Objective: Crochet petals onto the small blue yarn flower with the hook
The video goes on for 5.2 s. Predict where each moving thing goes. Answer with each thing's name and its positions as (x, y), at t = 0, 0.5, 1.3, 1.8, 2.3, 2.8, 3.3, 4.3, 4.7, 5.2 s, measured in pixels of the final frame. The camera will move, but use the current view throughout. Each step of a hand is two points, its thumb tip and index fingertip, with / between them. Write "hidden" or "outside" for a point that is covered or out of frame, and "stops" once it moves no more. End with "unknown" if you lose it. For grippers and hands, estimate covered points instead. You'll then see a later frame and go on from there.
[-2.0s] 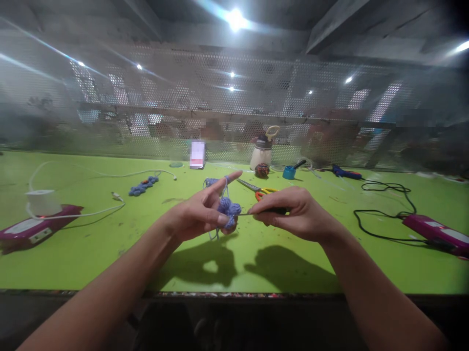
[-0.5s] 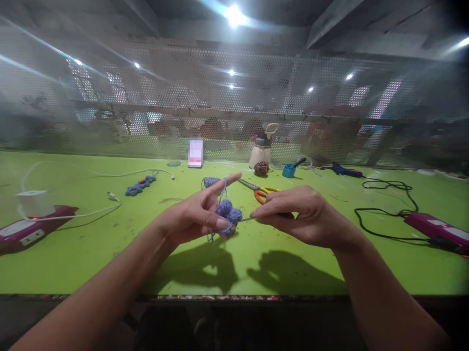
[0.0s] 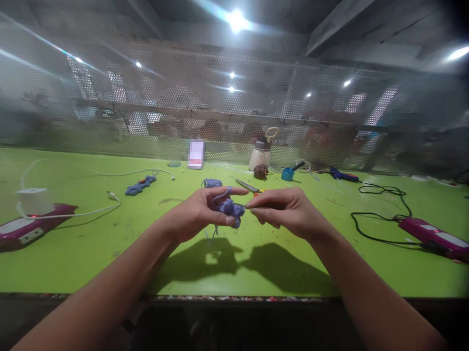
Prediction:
small blue crocheted flower: (232, 211) (226, 199) (231, 202) (239, 210) (234, 211) (227, 203) (228, 210) (231, 221) (231, 214) (233, 216)
green-handled crochet hook: (262, 208) (247, 204) (249, 205) (254, 212) (249, 211) (243, 208) (240, 206) (241, 209) (244, 206) (245, 213)
left hand: (241, 225)/(248, 193) (239, 213)/(230, 167) (233, 210)/(238, 180) (233, 213)/(243, 188) (239, 217)/(247, 191) (233, 211)/(239, 180) (233, 215)/(238, 188) (230, 214)/(237, 197) (232, 208)/(232, 185) (234, 217)/(234, 180)
right hand: (251, 213)/(246, 211) (230, 210)/(238, 208) (241, 217)/(241, 210) (248, 225)/(247, 217) (242, 222)/(243, 217) (238, 205)/(239, 208) (232, 212)/(237, 214) (234, 216)/(237, 216) (237, 206)/(240, 210) (239, 210)/(237, 213)

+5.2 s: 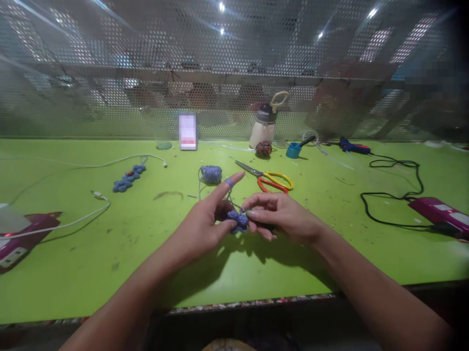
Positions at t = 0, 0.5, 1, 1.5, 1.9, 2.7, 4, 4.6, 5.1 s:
small blue crocheted flower: (238, 220) (235, 219) (237, 214) (241, 210) (239, 204) (234, 218) (232, 228) (237, 216) (236, 217)
green-handled crochet hook: (253, 217) (253, 223) (255, 222) (256, 222) (254, 214) (255, 216) (261, 219) (256, 206) (253, 211)
left hand: (240, 221)/(237, 174) (235, 219)/(227, 162) (232, 212)/(229, 160) (228, 211)/(246, 184) (234, 209)/(212, 160) (235, 212)/(205, 154) (231, 224)/(229, 168) (239, 217)/(241, 185) (239, 216)/(240, 168)
right hand: (246, 215)/(243, 215) (246, 216)/(241, 216) (245, 217)/(243, 215) (244, 209)/(242, 209) (250, 209)/(248, 207) (249, 216)/(250, 216) (255, 222)/(257, 222) (251, 206)/(252, 206) (248, 209)/(248, 210)

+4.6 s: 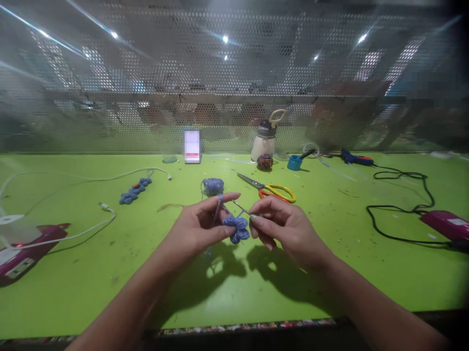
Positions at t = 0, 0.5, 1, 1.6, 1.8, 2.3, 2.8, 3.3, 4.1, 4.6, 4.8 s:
small blue crocheted flower: (237, 229) (236, 230) (236, 224) (236, 228) (235, 224) (235, 229) (241, 241) (239, 234) (234, 229) (233, 223) (232, 224)
green-handled crochet hook: (256, 218) (253, 224) (254, 229) (253, 233) (252, 232) (256, 237) (255, 237) (251, 231) (257, 239) (256, 223) (260, 224)
left hand: (239, 230)/(240, 198) (238, 228)/(239, 182) (230, 224)/(242, 187) (241, 226)/(228, 182) (235, 224)/(234, 179) (239, 231)/(226, 175) (241, 238)/(241, 198) (243, 233)/(241, 196) (238, 231)/(238, 181) (240, 225)/(229, 180) (238, 227)/(230, 180)
right hand: (250, 218)/(251, 218) (248, 222)/(248, 223) (245, 220)/(245, 222) (241, 219)/(243, 222) (241, 220)/(244, 224) (242, 226)/(243, 230) (248, 252)/(248, 247) (248, 239)/(249, 235) (243, 232)/(246, 231) (248, 225)/(245, 219) (255, 224)/(250, 225)

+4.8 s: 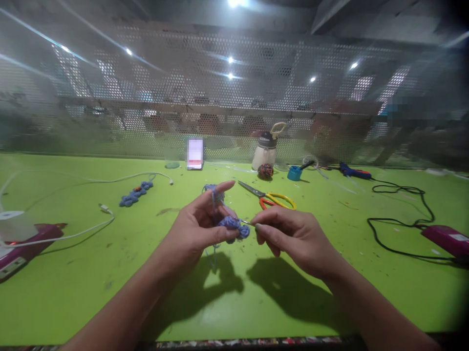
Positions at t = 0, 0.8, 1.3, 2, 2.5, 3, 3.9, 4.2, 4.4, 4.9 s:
small blue crocheted flower: (234, 227) (235, 236) (239, 237) (237, 241) (232, 245) (233, 244) (234, 240) (233, 242) (231, 237) (229, 242)
green-handled crochet hook: (262, 229) (261, 230) (260, 219) (267, 209) (266, 207) (265, 209) (252, 218) (257, 224) (269, 223) (297, 236)
left hand: (241, 230)/(233, 184) (242, 235)/(249, 208) (245, 237)/(235, 210) (240, 240)/(229, 238) (233, 246)/(242, 217) (231, 247)/(249, 229) (246, 213)/(247, 210) (243, 210)/(244, 207) (237, 206)/(239, 205) (238, 213)/(239, 219)
right hand: (257, 229)/(252, 230) (254, 223)/(253, 227) (251, 215)/(252, 219) (258, 202)/(260, 209) (258, 205)/(256, 204) (253, 202)/(254, 210) (248, 220)/(255, 226) (252, 230)/(256, 233) (259, 224)/(268, 231) (241, 198)/(241, 194)

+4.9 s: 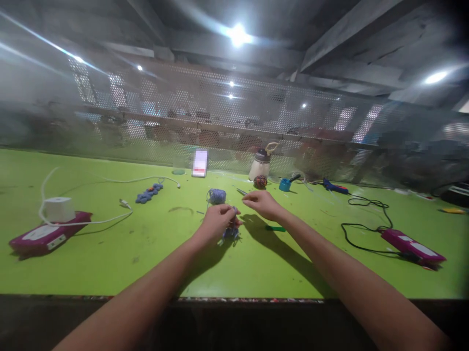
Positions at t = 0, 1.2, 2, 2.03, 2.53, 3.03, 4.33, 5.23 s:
small blue crocheted flower: (231, 232) (230, 228) (230, 232) (229, 233) (231, 238) (225, 243) hidden hidden
left hand: (239, 209)/(240, 214) (230, 201)/(234, 202) (229, 202)/(230, 207) (229, 202)/(229, 207) (232, 207)/(231, 206) unknown
right hand: (241, 201)/(241, 198) (240, 203)/(244, 207) (236, 208)/(239, 209) (235, 208)/(239, 209) (235, 207)/(240, 209) (233, 214)/(232, 210) (228, 200)/(229, 198) (213, 197)/(217, 194)

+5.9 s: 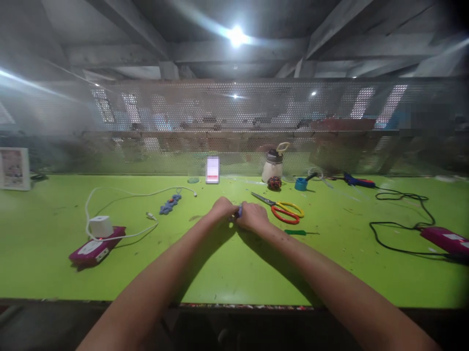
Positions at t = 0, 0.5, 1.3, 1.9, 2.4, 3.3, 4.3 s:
small blue crocheted flower: hidden hidden hidden (241, 225) (249, 218) (236, 230) (239, 245)
ball of blue yarn: (240, 212) (240, 214) (244, 209) (248, 205) (281, 156) (258, 145) (255, 201)
left hand: (239, 207)/(235, 205) (237, 205)/(233, 203) (240, 207)/(236, 206) (233, 200)/(233, 201) (225, 195)/(226, 196) (239, 200)/(241, 201) (240, 215)/(239, 213)
right hand: (240, 215)/(242, 210) (238, 219)/(243, 212) (239, 214)/(246, 209) (242, 204)/(243, 203) (284, 148)/(273, 154) (254, 138)/(250, 144) (242, 222)/(237, 209)

